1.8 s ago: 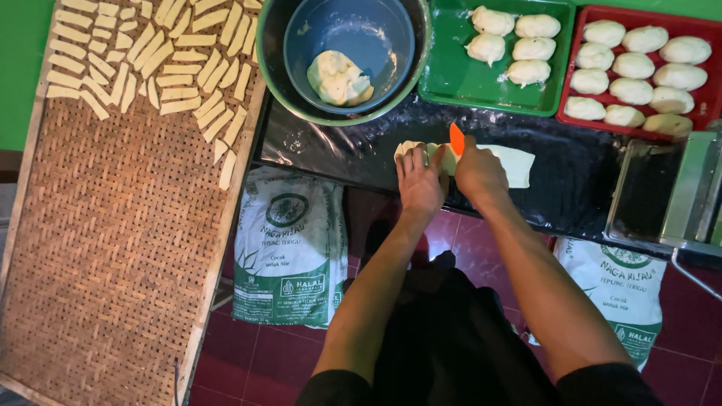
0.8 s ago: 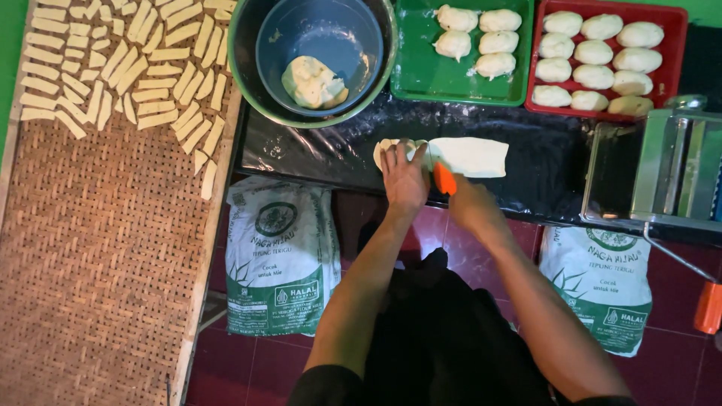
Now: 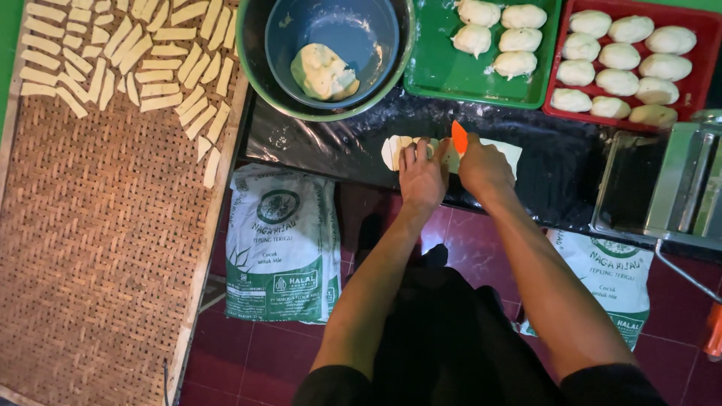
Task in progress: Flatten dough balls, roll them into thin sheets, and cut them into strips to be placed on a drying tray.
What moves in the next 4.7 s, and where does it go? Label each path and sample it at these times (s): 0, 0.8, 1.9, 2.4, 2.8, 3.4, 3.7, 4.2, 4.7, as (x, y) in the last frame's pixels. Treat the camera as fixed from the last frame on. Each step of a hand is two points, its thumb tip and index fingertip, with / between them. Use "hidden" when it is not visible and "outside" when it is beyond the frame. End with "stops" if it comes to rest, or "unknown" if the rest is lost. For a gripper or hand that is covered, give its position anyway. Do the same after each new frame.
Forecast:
orange plastic spatula: (459, 139) (464, 184) (472, 140) (473, 146) (475, 167) (496, 167) (483, 142) (477, 142) (486, 178)
left hand: (446, 167)/(446, 143) (446, 166)/(447, 141) (456, 169)/(453, 142) (457, 166)/(455, 139) (456, 169)/(456, 138) (455, 170)/(457, 140) (463, 171)/(462, 142) stops
right hand: (476, 160)/(474, 141) (479, 205)/(476, 189) (484, 158)/(482, 142) (490, 166)/(486, 148) (492, 190)/(487, 171) (511, 189)/(507, 171) (499, 160)/(495, 144) (492, 158)/(490, 143) (506, 200)/(498, 181)

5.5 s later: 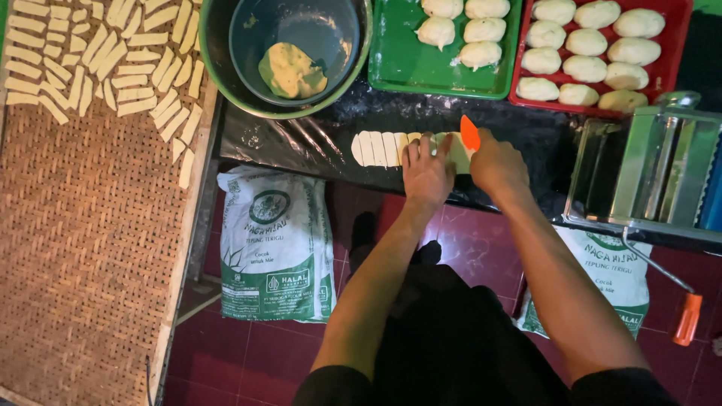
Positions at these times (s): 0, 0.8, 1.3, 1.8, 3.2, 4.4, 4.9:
orange plastic spatula: (469, 135) (466, 149) (473, 180) (481, 141) (487, 190) (498, 173) (551, 130)
left hand: (452, 167)/(449, 137) (455, 169)/(450, 137) (452, 165)/(451, 135) (460, 167)/(458, 138) (463, 166)/(460, 135) (475, 163)/(470, 135) (445, 169)/(445, 142)
right hand: (484, 154)/(482, 136) (486, 171)/(482, 150) (490, 198)/(484, 186) (493, 160)/(491, 141) (503, 210)/(492, 194) (513, 193)/(502, 181) (529, 159)/(533, 139)

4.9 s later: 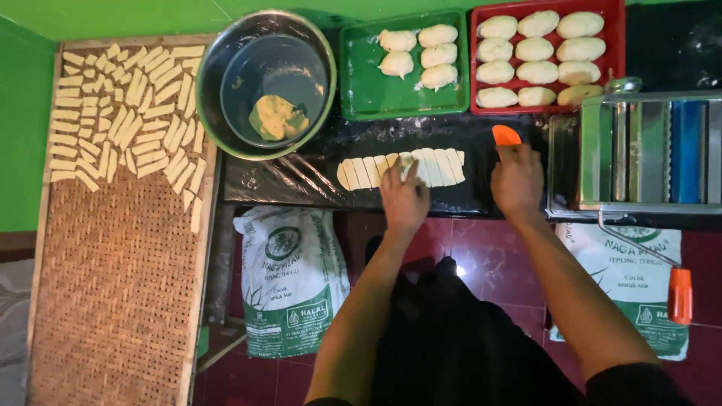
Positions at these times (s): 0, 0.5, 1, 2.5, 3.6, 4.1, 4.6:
orange plastic spatula: (507, 138) (516, 176) stops
rounded dough strip: (342, 175) (342, 175) (342, 175) (342, 175) (356, 194) (343, 210) (296, 237)
flat dough strip: (351, 174) (351, 174) (351, 174) (351, 174) (354, 194) (355, 197) (277, 227)
small dough scrap: (460, 159) (461, 155) (354, 187) (276, 135) hidden hidden hidden
left hand: (422, 186)/(418, 162) (362, 211)/(354, 193) (356, 187)/(360, 182) (295, 142)/(290, 130) (353, 192)/(353, 184) (336, 199)/(338, 193) (287, 219)/(291, 212)
right hand: (498, 166)/(499, 148) (464, 155)/(464, 152) (357, 191)/(350, 186) (406, 188)/(399, 181) (366, 181)/(368, 179) (375, 192)/(375, 183) (321, 201)/(320, 197)

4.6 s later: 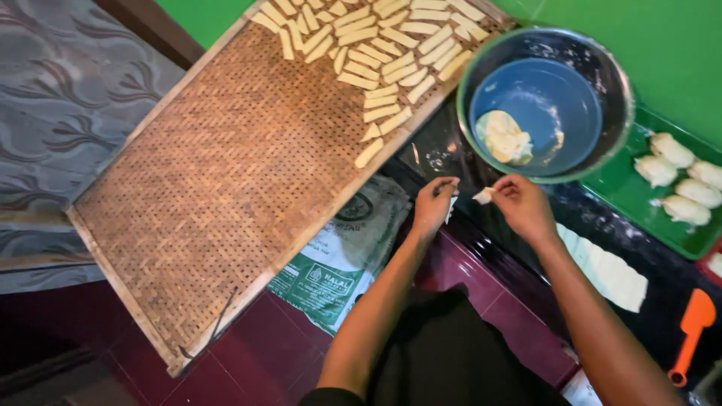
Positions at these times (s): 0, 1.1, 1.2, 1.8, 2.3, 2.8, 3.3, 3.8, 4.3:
rounded dough strip: (450, 208) hidden hidden hidden hidden (337, 123) (335, 112) (333, 105) (335, 105)
flat dough strip: (484, 195) (346, 117) (344, 114) (334, 106) (332, 106) (343, 102) stops
left hand: (454, 187)/(457, 183) (351, 138)/(349, 135) (348, 135)/(346, 131) (333, 122)/(334, 119) (333, 123)/(333, 124) (335, 123)/(333, 116) (328, 112)/(325, 102) (325, 105)/(325, 96) (326, 103)/(325, 97)
right hand: (493, 196)/(493, 192) (354, 112)/(355, 109) (355, 110)/(354, 108) (350, 110)/(350, 106) (347, 105)/(347, 104) (344, 130)/(345, 125) (345, 116)/(348, 114) (340, 113)/(342, 109) (343, 112)/(345, 107)

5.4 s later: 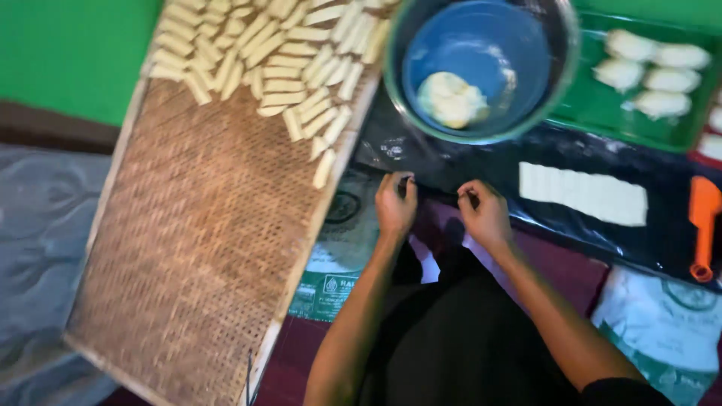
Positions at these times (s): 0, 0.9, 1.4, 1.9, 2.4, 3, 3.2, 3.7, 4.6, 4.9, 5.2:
flat dough strip: (527, 180) (527, 174) (526, 181) (495, 207) (483, 216) (399, 217) (373, 213) (360, 203) (339, 185) (336, 177) (336, 177)
flat dough strip: (539, 183) (539, 183) (539, 183) (535, 187) (499, 184) (384, 181) (355, 179) (339, 172) (324, 150) stops
left hand: (413, 182)/(413, 178) (517, 168)/(522, 160) (512, 174)/(516, 167) (495, 186)/(493, 179) (490, 194)/(486, 182) (388, 194)/(386, 190) (356, 193)/(357, 192) (336, 192)/(338, 190) (329, 183)/(321, 176) (325, 183)/(316, 178) (332, 187)/(323, 183)
right hand: (461, 199)/(459, 196) (600, 235)/(598, 232) (544, 170)/(543, 154) (531, 170)/(538, 170) (496, 179)/(495, 171) (389, 169)/(386, 164) (360, 164)/(359, 158) (348, 161)/(348, 160) (343, 177)/(336, 177) (346, 177)/(342, 173) (345, 169)/(344, 163)

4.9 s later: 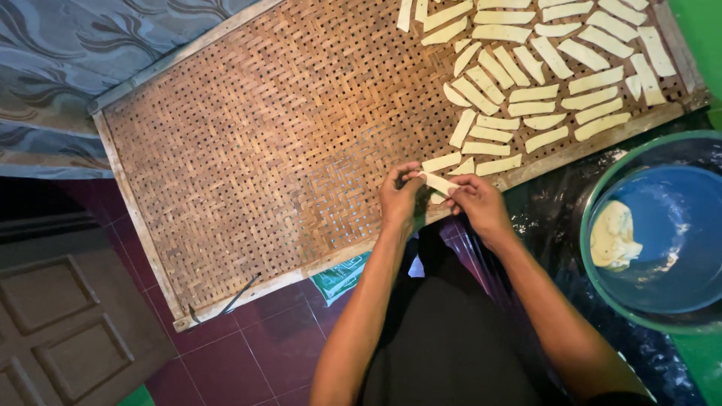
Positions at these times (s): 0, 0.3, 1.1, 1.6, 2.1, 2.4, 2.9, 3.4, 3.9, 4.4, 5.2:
flat dough strip: (440, 183) (437, 179) (432, 183) (436, 182) (460, 169) stops
flat dough strip: (655, 379) (655, 379) (655, 379) (655, 379) (655, 379) (655, 379) (655, 379) (655, 379) (686, 371) (683, 378) (573, 329)
flat dough strip: outside outside outside outside outside outside outside outside outside outside (626, 313)
left hand: (424, 179)/(417, 165) (423, 184)/(418, 173) (414, 194)/(416, 189) (419, 201)/(420, 194) (446, 211)/(445, 204) (506, 250)/(507, 245) (581, 329)/(584, 323) (660, 350)/(685, 338) (674, 348)/(685, 354) (671, 350)/(688, 354) (585, 295)/(585, 286)
right hand: (451, 192)/(448, 183) (452, 180)/(456, 174) (445, 177)/(444, 172) (456, 183)/(449, 176) (489, 203)/(481, 189) (557, 268)/(550, 257) (666, 396)/(671, 389) outside outside outside (636, 294)/(638, 286)

